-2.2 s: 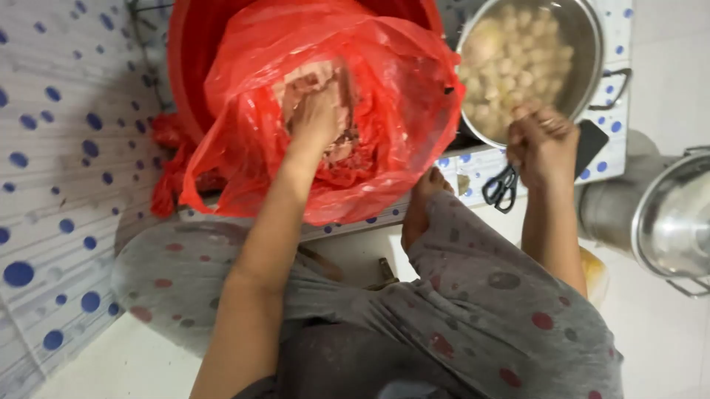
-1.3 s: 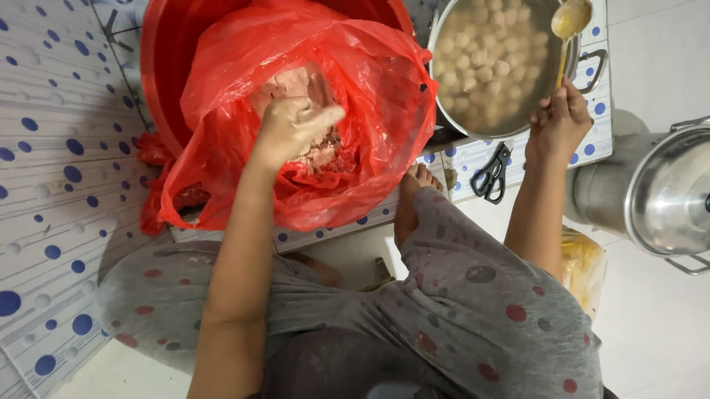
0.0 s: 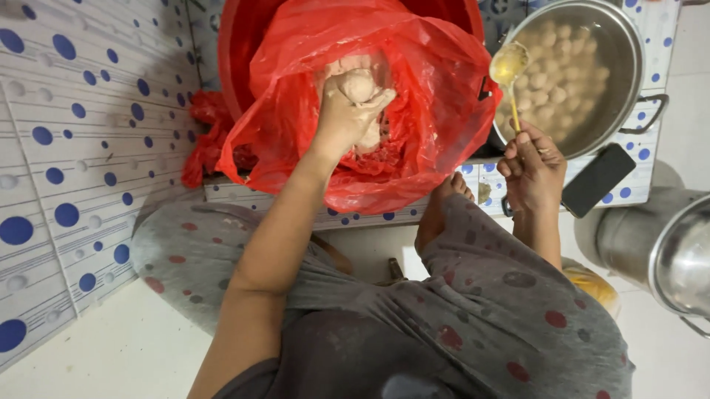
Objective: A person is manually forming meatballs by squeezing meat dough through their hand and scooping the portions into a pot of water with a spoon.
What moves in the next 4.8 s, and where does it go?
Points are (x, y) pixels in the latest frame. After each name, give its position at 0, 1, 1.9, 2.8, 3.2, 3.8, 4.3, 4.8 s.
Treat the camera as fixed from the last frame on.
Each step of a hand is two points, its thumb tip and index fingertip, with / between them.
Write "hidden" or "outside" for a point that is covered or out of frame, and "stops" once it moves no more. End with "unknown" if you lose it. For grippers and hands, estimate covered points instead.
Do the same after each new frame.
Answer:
gold metal spoon: (510, 82) (512, 83) (437, 68) (444, 106) (563, 59) (555, 49) (410, 137) (552, 91)
handful of pink meat dough: (359, 100) (359, 92) (363, 93) (365, 111) (366, 107) (363, 93) (373, 73) (365, 100)
pale round meatball: hidden hidden (365, 86) (432, 89) (554, 40) hidden hidden hidden
left hand: (393, 96)/(377, 87) (397, 90)/(388, 73) (404, 102)/(392, 82) (376, 114)/(376, 103) (375, 103)/(367, 114) (391, 94)/(369, 107) (416, 101)/(411, 88) (386, 81)/(376, 83)
right hand: (520, 132)/(513, 121) (525, 133)/(516, 122) (489, 125)/(477, 107) (483, 147)/(477, 134) (570, 93)/(561, 84) (556, 107)/(559, 95) (445, 151)/(434, 148) (579, 128)/(571, 121)

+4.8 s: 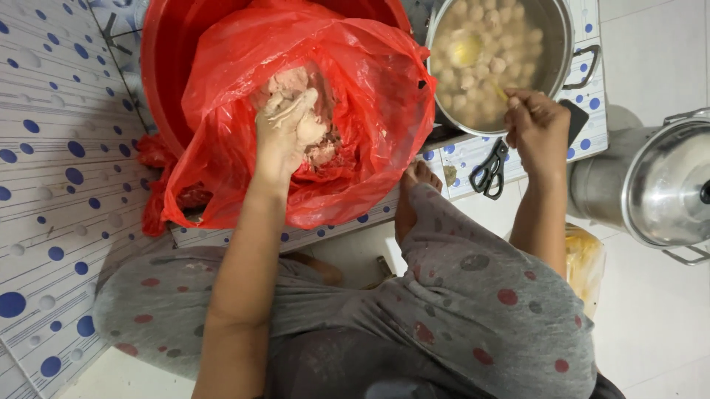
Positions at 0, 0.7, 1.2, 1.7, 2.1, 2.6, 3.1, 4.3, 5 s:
gold metal spoon: (479, 67) (476, 57) (500, 62) (436, 50) (391, 63) (358, 66) (324, 88) (474, 92) (353, 139)
handful of pink meat dough: (297, 115) (300, 116) (304, 108) (302, 113) (289, 108) (282, 112) (304, 126) (296, 114) (301, 105)
left hand: (313, 92)/(305, 96) (314, 94)/(309, 94) (329, 96)/(308, 109) (344, 110)/(324, 111) (333, 105)/(317, 93) (316, 98)/(291, 122) (335, 110)/(316, 112) (318, 111)/(303, 118) (347, 110)/(330, 103)
right hand: (513, 98)/(504, 93) (498, 93)/(491, 82) (512, 106)/(505, 102) (459, 108)/(454, 95) (430, 113)/(424, 107) (413, 119)/(402, 105) (382, 129)/(376, 120) (493, 126)/(490, 120) (395, 153)/(388, 156)

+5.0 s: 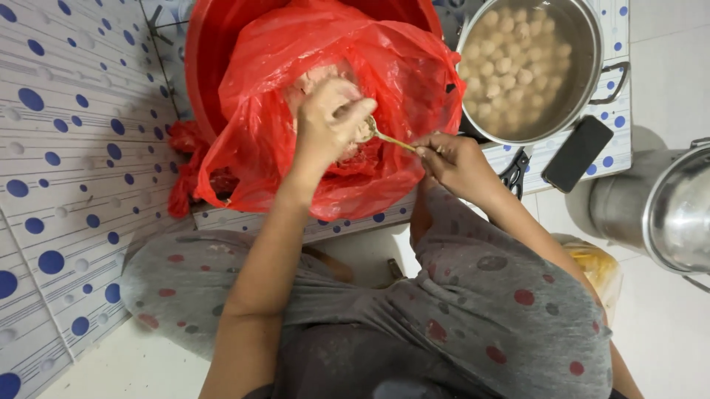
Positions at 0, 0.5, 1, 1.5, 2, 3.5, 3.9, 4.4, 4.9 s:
gold metal spoon: (379, 135) (390, 139) (395, 136) (397, 132) (398, 131) (367, 87) (366, 114) (524, 103) (540, 93)
handful of pink meat dough: (333, 98) (319, 99) (328, 101) (328, 101) (336, 107) (335, 123) (329, 125) (336, 114) (331, 113)
pale round meatball: hidden hidden hidden hidden hidden (335, 103) (344, 112) (509, 91) hidden
left hand: (377, 105)/(361, 98) (347, 91)/(335, 85) (340, 87)/(348, 87) (368, 102)/(354, 95) (368, 103)/(352, 107) (373, 108)/(356, 112) (351, 117)/(347, 120) (349, 115)/(340, 117) (358, 105)/(341, 117)
right hand: (420, 151)/(412, 153) (430, 157)/(422, 159) (434, 155)/(426, 162) (435, 152)/(428, 158) (435, 153)/(430, 158) (426, 130)/(412, 116) (408, 139)/(399, 140) (542, 140)/(534, 135) (549, 141)/(540, 132)

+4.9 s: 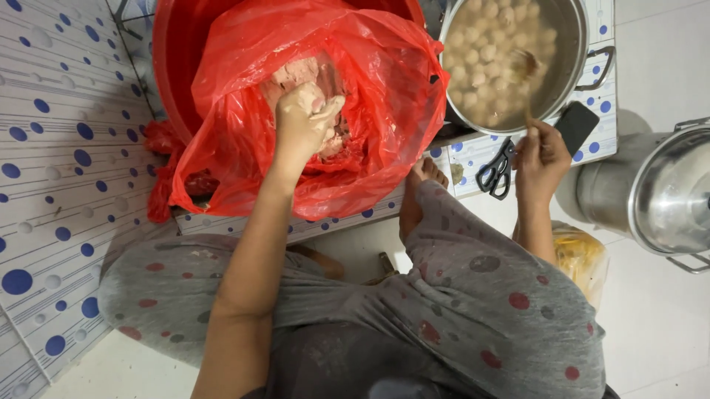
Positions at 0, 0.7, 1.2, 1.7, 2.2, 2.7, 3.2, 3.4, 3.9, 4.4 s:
gold metal spoon: (526, 81) (376, 135) (390, 107) (398, 99) (401, 98) (400, 99) (400, 99) (400, 99) (397, 86) (344, 96)
handful of pink meat dough: (312, 107) (331, 95) (304, 102) (302, 100) (314, 99) (316, 104) (312, 95) (313, 101) (311, 96) (313, 119)
left hand: (339, 98)/(322, 112) (374, 115)/(367, 114) (334, 91)/(318, 90) (315, 72)/(323, 88) (353, 111)/(323, 73) (350, 102)/(331, 108) (353, 100)/(332, 80) (345, 99)/(325, 83) (353, 104)/(335, 90) (350, 101)/(345, 99)
right hand: (536, 130)/(527, 121) (411, 144)/(402, 144) (430, 138)/(419, 129) (439, 133)/(429, 131) (440, 132)/(430, 131) (439, 132)/(429, 131) (439, 133)/(431, 131) (439, 133)/(430, 131) (441, 126)/(434, 118) (395, 133)/(386, 121)

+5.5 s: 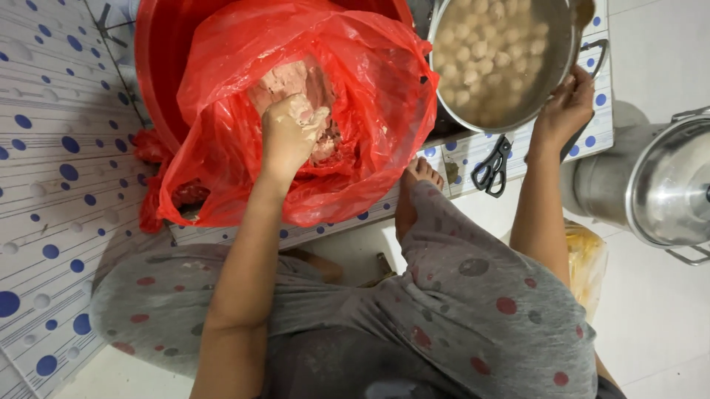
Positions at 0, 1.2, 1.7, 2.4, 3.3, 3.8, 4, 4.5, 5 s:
gold metal spoon: (578, 33) (324, 134) (337, 131) (322, 146) (410, 81) (403, 84) (401, 84) stops
handful of pink meat dough: (302, 113) (267, 102) (299, 121) (299, 121) (311, 108) (315, 106) (315, 111) (311, 104) (313, 105)
left hand: (321, 110)/(297, 127) (283, 86)/(273, 88) (277, 88)/(294, 102) (264, 98)/(284, 112) (353, 103)/(333, 94) (342, 92)/(339, 92) (354, 113)/(332, 103) (347, 104)/(330, 85) (347, 113)/(336, 99)
right hand: (574, 79)/(568, 68) (368, 160)/(355, 152) (395, 159)/(369, 139) (378, 169)/(362, 160) (446, 125)/(437, 115) (441, 126)/(430, 119) stops

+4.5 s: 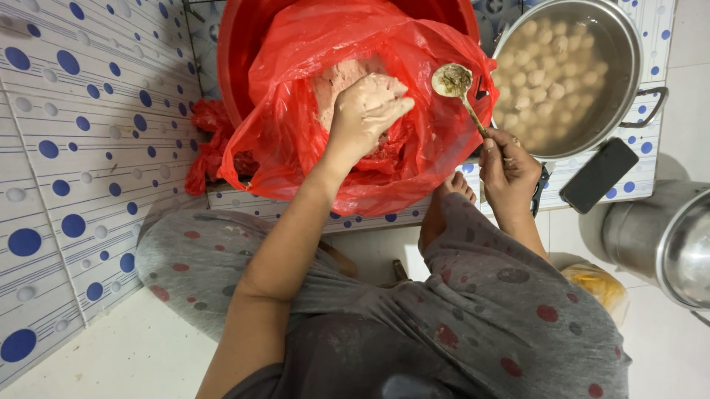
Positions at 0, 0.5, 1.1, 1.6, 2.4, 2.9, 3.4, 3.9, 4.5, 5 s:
gold metal spoon: (461, 95) (459, 97) (399, 90) (394, 121) (604, 65) (611, 68) (603, 88) (650, 110) (614, 92) (489, 143)
handful of pink meat dough: (377, 98) (375, 100) (363, 120) (352, 122) (354, 113) (345, 105) (346, 116) (340, 119) (348, 111) (341, 79)
left hand: (411, 103)/(398, 83) (404, 114)/(398, 98) (399, 114)/(383, 106) (375, 126)/(372, 108) (365, 109)/(356, 118) (360, 108)/(361, 97) (353, 155)/(357, 123) (348, 154)/(345, 137) (348, 124)/(346, 118) (328, 33)/(346, 23)
right hand: (493, 139)/(485, 130) (490, 140)/(482, 131) (449, 137)/(440, 124) (434, 148)/(426, 144) (602, 102)/(593, 93) (605, 112)/(598, 105) (599, 135)/(592, 130) (634, 158)/(627, 149) (602, 143)/(600, 135) (517, 189)/(505, 179)

